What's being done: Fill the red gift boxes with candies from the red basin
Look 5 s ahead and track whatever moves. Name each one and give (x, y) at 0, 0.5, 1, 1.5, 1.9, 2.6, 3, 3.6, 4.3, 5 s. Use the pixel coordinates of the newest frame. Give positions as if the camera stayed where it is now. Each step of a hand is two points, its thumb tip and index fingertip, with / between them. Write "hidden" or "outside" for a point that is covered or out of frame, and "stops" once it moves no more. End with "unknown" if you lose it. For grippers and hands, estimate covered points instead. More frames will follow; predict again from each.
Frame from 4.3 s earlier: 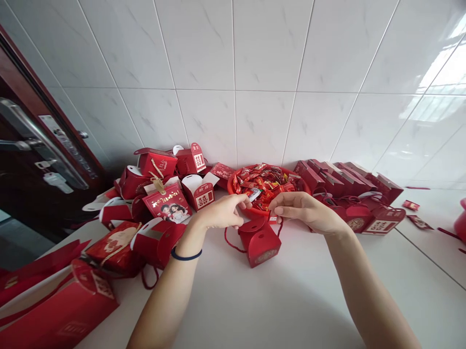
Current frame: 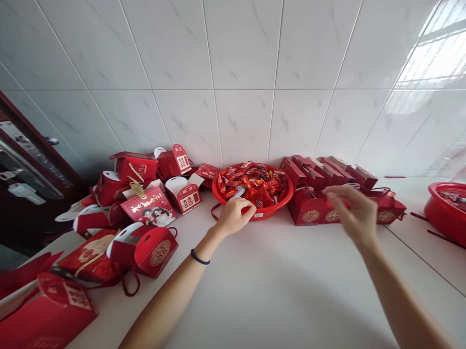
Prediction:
red gift box with square double-happiness label: (185, 195) (182, 192) (191, 198) (249, 242) (260, 250) (251, 248) stops
red and cream snack packet: hidden hidden hidden hidden hidden hidden hidden (246, 165) (262, 170) (286, 176)
left hand: (254, 206)/(255, 213) (212, 184)/(211, 175) (190, 179)/(191, 188) (228, 232)/(224, 245) (248, 259)/(258, 256) (236, 253)/(241, 242) (235, 195)/(238, 197) (250, 166)/(247, 164) (263, 177)/(261, 168) (255, 192)/(260, 191)
right hand: (329, 194)/(325, 192) (272, 238)/(267, 243) (272, 240)/(269, 245) (284, 222)/(273, 237) (271, 231)/(268, 236) (264, 221)/(267, 238) (274, 185)/(277, 199) (267, 170)/(267, 177) (265, 170)/(264, 175) (283, 171)/(287, 174)

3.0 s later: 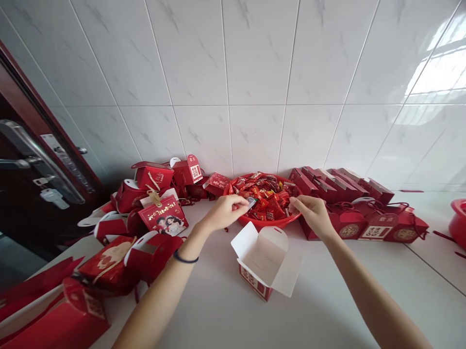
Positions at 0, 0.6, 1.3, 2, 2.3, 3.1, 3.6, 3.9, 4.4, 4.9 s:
red and cream snack packet: hidden (256, 175) (274, 181) (298, 188) (294, 188) (290, 186) stops
large red snack packet with yellow lettering: hidden hidden hidden (273, 196) (269, 188) (278, 184) stops
left hand: (248, 206)/(251, 208) (260, 176)/(257, 174) (275, 188)/(273, 179) (267, 203)/(272, 202) (260, 187)/(263, 188) (267, 216)/(273, 213) (262, 189)/(258, 190) (257, 196)/(260, 191) (261, 213)/(268, 214) (259, 192)/(260, 190)
right hand: (288, 197)/(291, 211) (280, 182)/(279, 188) (278, 182)/(276, 186) (296, 183)/(299, 186) (291, 181)/(290, 183) stops

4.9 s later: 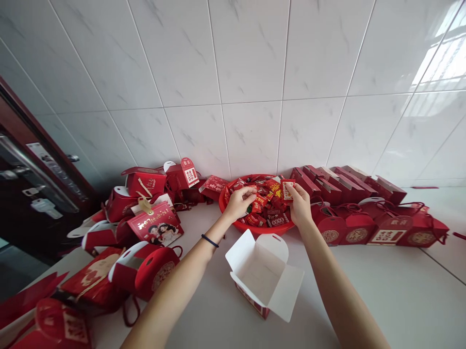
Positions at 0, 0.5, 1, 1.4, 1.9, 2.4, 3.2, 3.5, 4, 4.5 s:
red and cream snack packet: (288, 191) (284, 192) (279, 197) (282, 196) (282, 194) (282, 195) (271, 199) (274, 208) (272, 252) (253, 288)
small red candy with gold lettering: (256, 205) (249, 203) (251, 235) (258, 291) stops
small dark red wrapped candy: hidden hidden hidden hidden hidden (257, 207) (244, 266) (243, 280) stops
large red snack packet with yellow lettering: (273, 189) (273, 189) (273, 189) (273, 189) (273, 189) (273, 189) (273, 189) (256, 210) (226, 210) (248, 220)
left hand: (256, 195)/(257, 193) (251, 188)/(251, 191) (264, 214)/(263, 213) (250, 215)/(256, 216) (256, 222)/(267, 224) (259, 207)/(258, 200) (253, 243)/(260, 244) (247, 212)/(248, 205) (227, 202)/(230, 198) (245, 213)/(245, 205)
right hand: (286, 182)/(285, 187) (281, 184)/(279, 186) (275, 188)/(275, 189) (277, 186)/(277, 188) (278, 186)/(277, 189) (278, 186)/(277, 188) (267, 190)/(268, 193) (272, 195)/(267, 197) (256, 238)/(271, 246) (259, 232)/(255, 216)

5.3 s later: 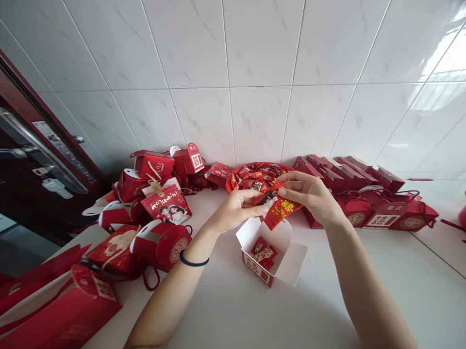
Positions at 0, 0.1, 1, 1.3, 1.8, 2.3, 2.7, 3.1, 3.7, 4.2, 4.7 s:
red gift box with square double-happiness label: (266, 253) (266, 253) (266, 253) (266, 253) (266, 253) (266, 253) (266, 254) (265, 253) (259, 244) (256, 246) (259, 251)
large red snack packet with yellow lettering: (278, 206) (275, 195) (275, 196) (270, 200) (270, 199) (273, 205) (267, 246) (265, 250) (256, 247) (256, 247) hidden
left hand: (274, 208)/(273, 202) (272, 200)/(271, 194) (267, 190)/(258, 204) (267, 191)/(248, 208) (274, 204)/(274, 199) (268, 207)/(267, 202) (248, 228)/(249, 228) (243, 234)/(247, 230) (238, 223)/(249, 219) (246, 239)/(251, 231) (246, 267)/(262, 243)
right hand: (279, 191)/(276, 183) (280, 190)/(276, 182) (277, 196)/(274, 194) (275, 200)/(275, 200) (276, 199)/(273, 198) (277, 203)/(275, 201) (269, 241)/(269, 239) (275, 235)/(260, 234) (287, 224)/(278, 216) (280, 243)/(284, 237) (270, 230)/(270, 222)

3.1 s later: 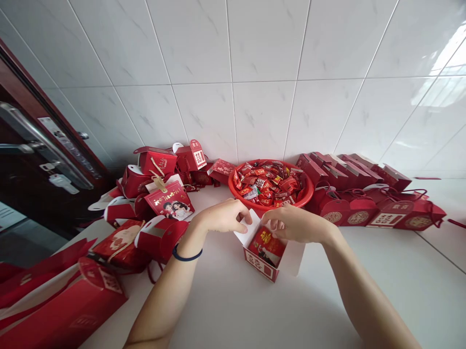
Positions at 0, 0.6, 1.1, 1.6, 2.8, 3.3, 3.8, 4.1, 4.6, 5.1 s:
red gift box with square double-happiness label: (267, 249) (260, 241) (256, 243) (260, 248) (258, 248) (263, 245) (276, 244) (281, 246) (287, 243) (372, 202)
large red snack packet with yellow lettering: (267, 246) (258, 243) (258, 243) hidden hidden hidden hidden hidden hidden hidden
left hand: (245, 231)/(249, 227) (241, 220)/(251, 216) (248, 235)/(253, 227) (248, 263)/(264, 240) (263, 245)/(254, 231) (263, 236)/(255, 233) (275, 230)/(271, 231) (280, 227)/(278, 227) (287, 227)/(285, 231) (307, 223)/(309, 211)
right hand: (278, 232)/(262, 231) (290, 221)/(280, 213) (283, 240)/(286, 234) (272, 227)/(272, 219) (278, 231)/(272, 223) (274, 237)/(268, 224) (272, 241)/(274, 222) (269, 247)/(276, 220) (283, 243)/(280, 219) (381, 195)/(382, 178)

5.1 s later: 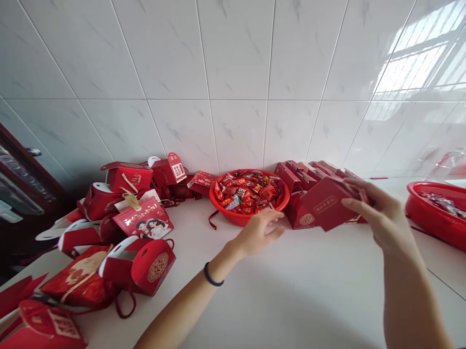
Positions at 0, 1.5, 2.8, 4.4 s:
red gift box with square double-happiness label: (331, 203) (353, 188) (363, 186) hidden
left hand: (284, 227)/(286, 216) (291, 198)/(295, 195) (340, 202)/(349, 204) (316, 209)/(307, 216)
right hand: (337, 197)/(338, 182) (357, 183)/(364, 171) (371, 181)/(381, 169) unknown

